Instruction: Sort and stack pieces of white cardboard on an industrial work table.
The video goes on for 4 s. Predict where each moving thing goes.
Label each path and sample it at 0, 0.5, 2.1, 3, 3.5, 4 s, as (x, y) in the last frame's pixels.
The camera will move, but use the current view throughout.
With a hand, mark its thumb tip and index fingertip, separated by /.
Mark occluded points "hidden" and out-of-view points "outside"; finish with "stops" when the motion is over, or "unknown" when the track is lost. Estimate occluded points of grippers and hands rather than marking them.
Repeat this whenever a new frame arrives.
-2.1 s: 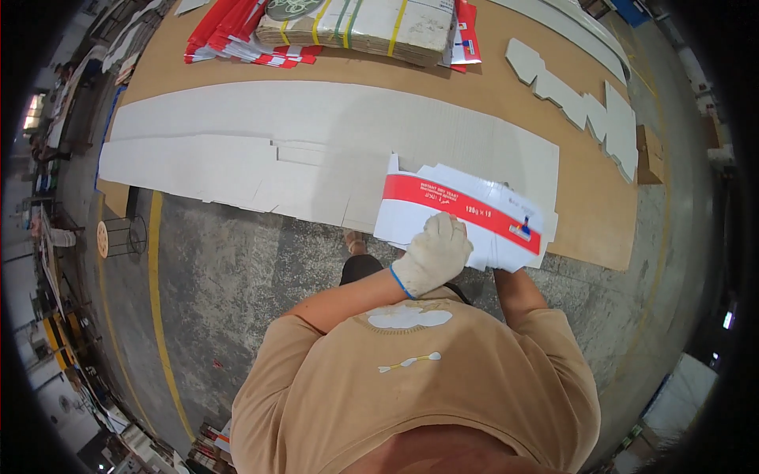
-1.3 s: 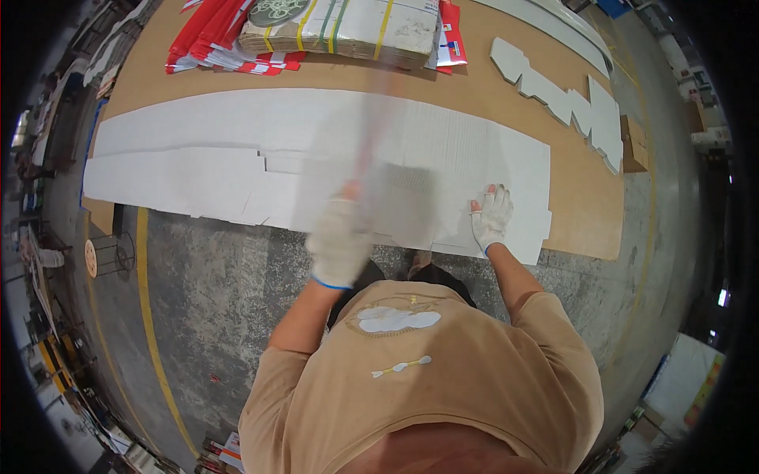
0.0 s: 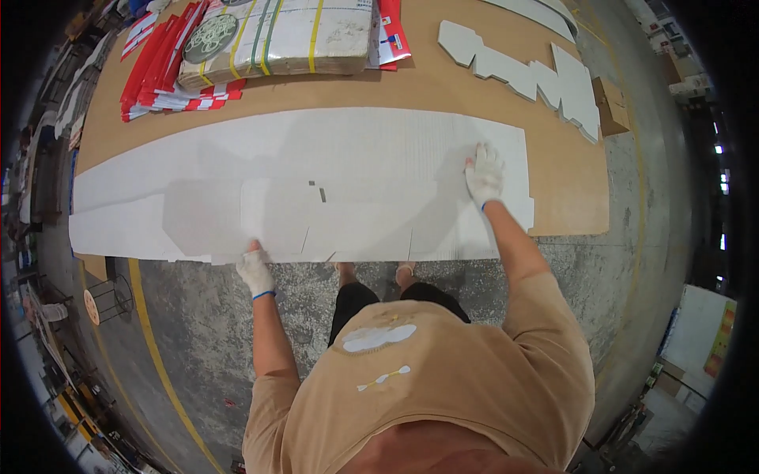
white die-cut carton blank with red printed side: (346, 219) (351, 222) (362, 216) (375, 212) stops
left hand: (255, 239)/(252, 237) (250, 242)/(254, 239) (263, 237)/(264, 235) (267, 234)/(271, 230) (256, 237)/(267, 226) (271, 238)/(236, 246)
right hand: (469, 160)/(478, 144) (494, 131)/(497, 123) (444, 205)/(457, 181) (461, 201)/(468, 179) stops

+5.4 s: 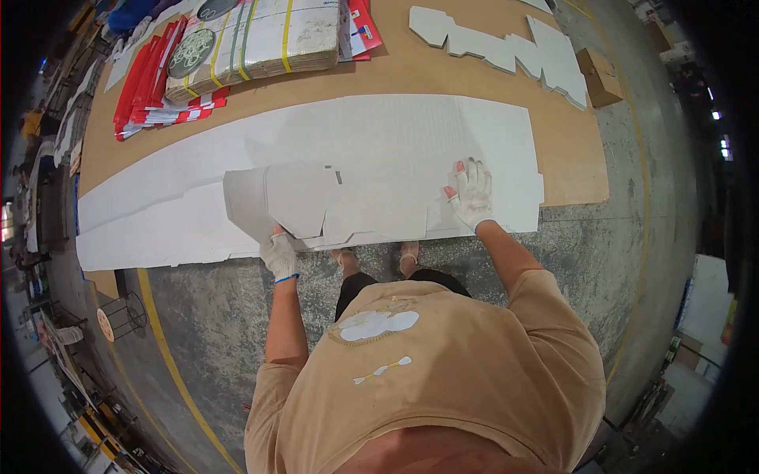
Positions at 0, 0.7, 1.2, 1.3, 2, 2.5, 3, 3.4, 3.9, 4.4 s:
white die-cut carton blank with red printed side: (358, 201) (360, 202) (357, 199) (368, 196) (371, 198) (370, 202) (377, 203) (376, 202) (377, 202) (372, 197)
left hand: (275, 223)/(274, 226) (272, 223)/(274, 226) (276, 227)/(280, 235) (281, 221)/(286, 229) (286, 223)/(276, 222) (288, 216)/(290, 206) (291, 217)/(285, 213) (289, 217)/(283, 213) (282, 214)/(285, 210) (281, 213)/(281, 210)

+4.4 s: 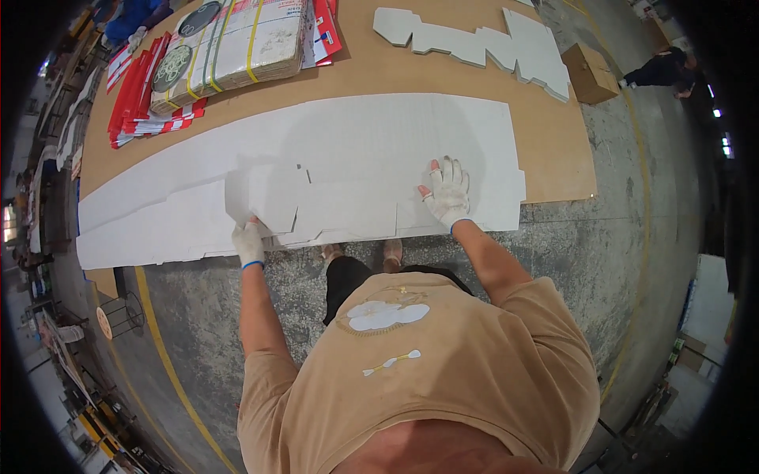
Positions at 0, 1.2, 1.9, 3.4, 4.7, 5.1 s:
left hand: (252, 216)/(253, 214) (258, 213)/(266, 209) (242, 203)/(252, 198) (248, 204)/(259, 197) (255, 197)/(262, 202) (252, 202)/(258, 208)

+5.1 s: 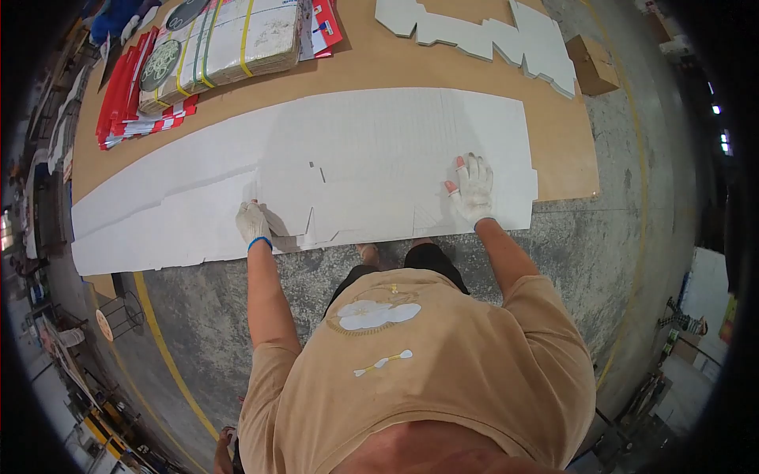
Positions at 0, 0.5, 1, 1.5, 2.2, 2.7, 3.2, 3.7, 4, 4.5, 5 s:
left hand: (252, 200)/(258, 205) (275, 208)/(277, 197) (369, 92)/(371, 82) (413, 91)/(412, 87) (335, 78)/(334, 78) (282, 152)/(286, 151) (288, 168)/(289, 164) (297, 174)/(300, 168) (258, 179)/(261, 176) (222, 183)/(231, 178) (200, 192)/(209, 187)
right hand: (449, 183)/(462, 158) (447, 182)/(460, 157) (485, 229)/(496, 234) (469, 237)/(454, 217) (406, 230)/(398, 207) (371, 242)/(355, 225) (370, 236)/(361, 215) (359, 249)/(352, 218) (341, 252)/(330, 226) (298, 255)/(297, 252) (238, 278)/(245, 277)

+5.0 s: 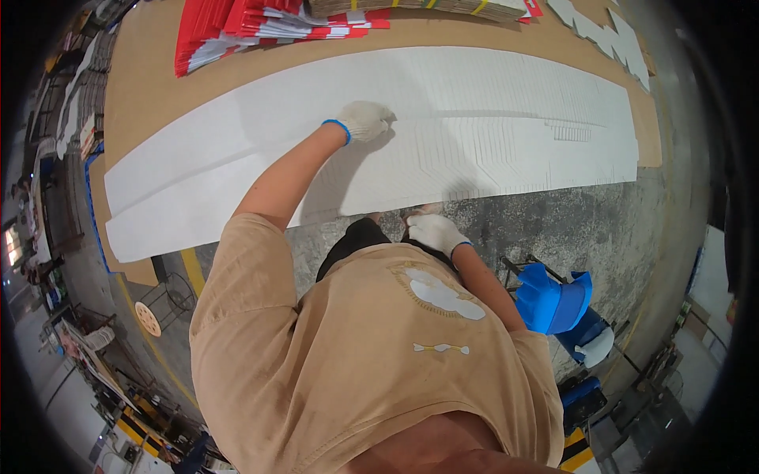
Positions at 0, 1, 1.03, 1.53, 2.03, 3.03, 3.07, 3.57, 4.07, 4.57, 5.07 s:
stack of white die-cut cardboard blanks: (605, 36) (605, 36) (605, 36) (605, 36) (605, 36) (605, 36) (605, 36) (605, 36) (605, 36) (593, 43) (603, 68)
left hand: (387, 122)/(389, 119) (308, 142)/(309, 138) (308, 142)/(308, 138) (300, 140)/(305, 135) (280, 140)/(272, 145) (521, 125)/(530, 118) (523, 124)/(532, 116) (568, 106)/(571, 100) (600, 82)/(599, 77) (590, 25)/(582, 19) (609, 50)/(602, 50)
right hand: (415, 226)/(416, 226) (344, 256)/(342, 247) (341, 254)/(339, 245) (332, 258)/(330, 247) (347, 250)/(346, 237) (564, 218)/(557, 218) (569, 216)/(562, 217) (606, 194)/(602, 193) (636, 129)/(630, 124) (630, 79)/(629, 74) (632, 68)/(627, 66)

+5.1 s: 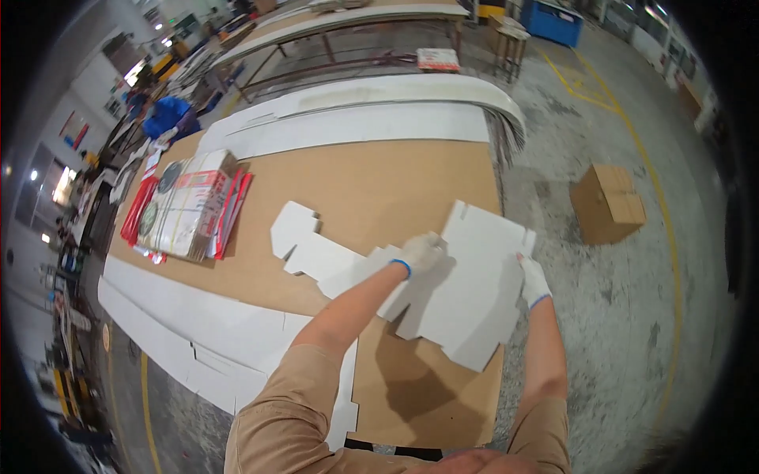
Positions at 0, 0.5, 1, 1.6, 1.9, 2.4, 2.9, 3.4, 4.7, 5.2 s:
stack of white die-cut cardboard blanks: (397, 284) (395, 307) (410, 297) (394, 292) (374, 388) (302, 465) (259, 435) (261, 395) (235, 391) (244, 365)
left hand: (439, 244)/(434, 245) (443, 268)/(435, 267) (392, 298)/(389, 247) (343, 273)/(340, 264) (309, 352)/(311, 341) (263, 459)/(256, 446) (228, 423)/(223, 417) (231, 378)/(228, 373) (246, 387)/(250, 374) (200, 353)/(210, 346)
right hand: (517, 255)/(513, 253) (571, 330)/(585, 304) (533, 353)/(542, 340) (562, 345)/(563, 323) (584, 407)/(588, 386) (482, 406)/(479, 402) (407, 389)/(410, 388) (396, 360)/(401, 361) (189, 343)/(196, 332) (224, 324)/(229, 313)

